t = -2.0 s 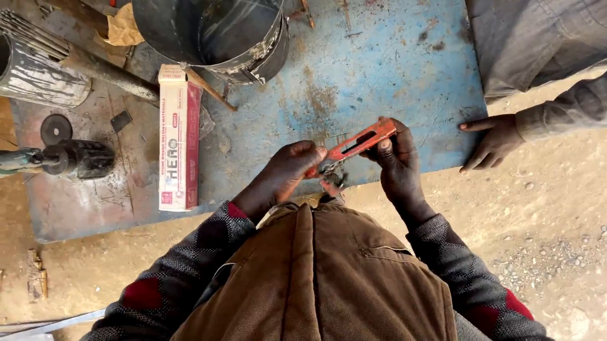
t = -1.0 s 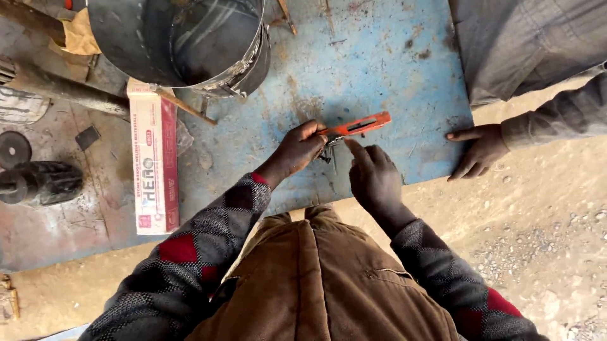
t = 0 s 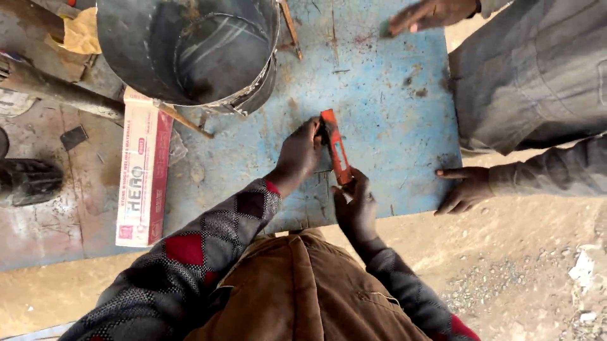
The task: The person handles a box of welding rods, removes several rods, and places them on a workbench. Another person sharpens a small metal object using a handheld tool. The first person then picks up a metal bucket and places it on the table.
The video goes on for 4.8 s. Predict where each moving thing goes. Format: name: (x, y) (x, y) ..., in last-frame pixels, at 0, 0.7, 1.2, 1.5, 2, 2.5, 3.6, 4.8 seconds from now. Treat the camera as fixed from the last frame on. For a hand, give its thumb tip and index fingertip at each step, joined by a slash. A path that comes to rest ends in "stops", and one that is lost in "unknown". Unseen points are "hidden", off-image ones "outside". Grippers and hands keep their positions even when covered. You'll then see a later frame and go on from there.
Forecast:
orange metal bracket with welded part: (336, 147) (348, 128) (342, 130) stops
white and red HERO welding rod box: (144, 170) (144, 170) (144, 170) (144, 170) (143, 165) (105, 186) (107, 187) (124, 202)
left hand: (322, 136)/(315, 113) (328, 137)/(321, 132) (257, 195)/(256, 183) (172, 218)/(168, 207) (160, 208)/(121, 176) (114, 232)/(76, 195) (126, 220)/(80, 197) (204, 121)/(202, 103)
right hand: (338, 186)/(358, 167) (371, 141)/(377, 128) (337, 218)/(341, 206) (302, 216)/(307, 202) (273, 210)/(293, 184) (292, 204)/(310, 184) (224, 110)/(207, 103) (305, 230)/(313, 203)

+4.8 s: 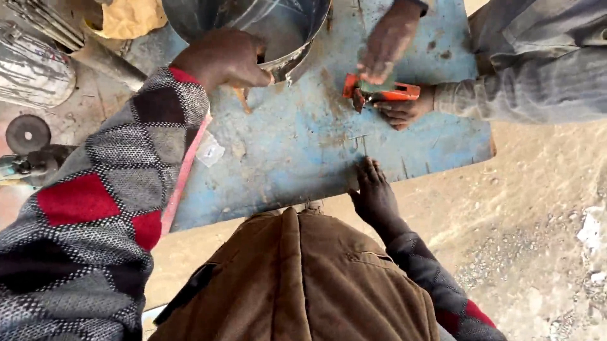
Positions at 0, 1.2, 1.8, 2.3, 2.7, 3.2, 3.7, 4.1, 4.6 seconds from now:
right hand: (350, 192)/(357, 164) (353, 191)/(351, 165) (352, 195)/(350, 164) (352, 197)/(351, 167) (352, 196)/(351, 167) (355, 164)/(353, 133) (333, 164)/(330, 153) (341, 160)/(334, 152) (342, 159)/(334, 152)

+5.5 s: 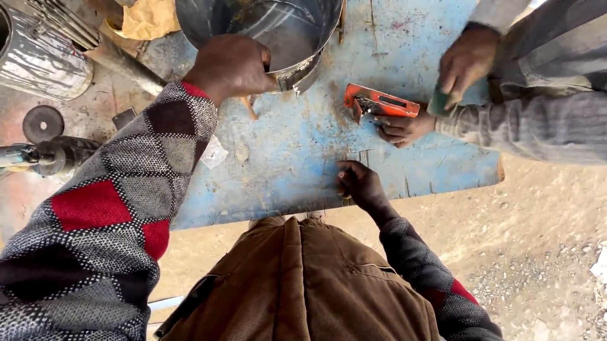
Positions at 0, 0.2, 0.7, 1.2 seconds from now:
right hand: (342, 175)/(336, 166) (341, 176)/(336, 167) (355, 153)/(363, 129) (348, 148)/(364, 122)

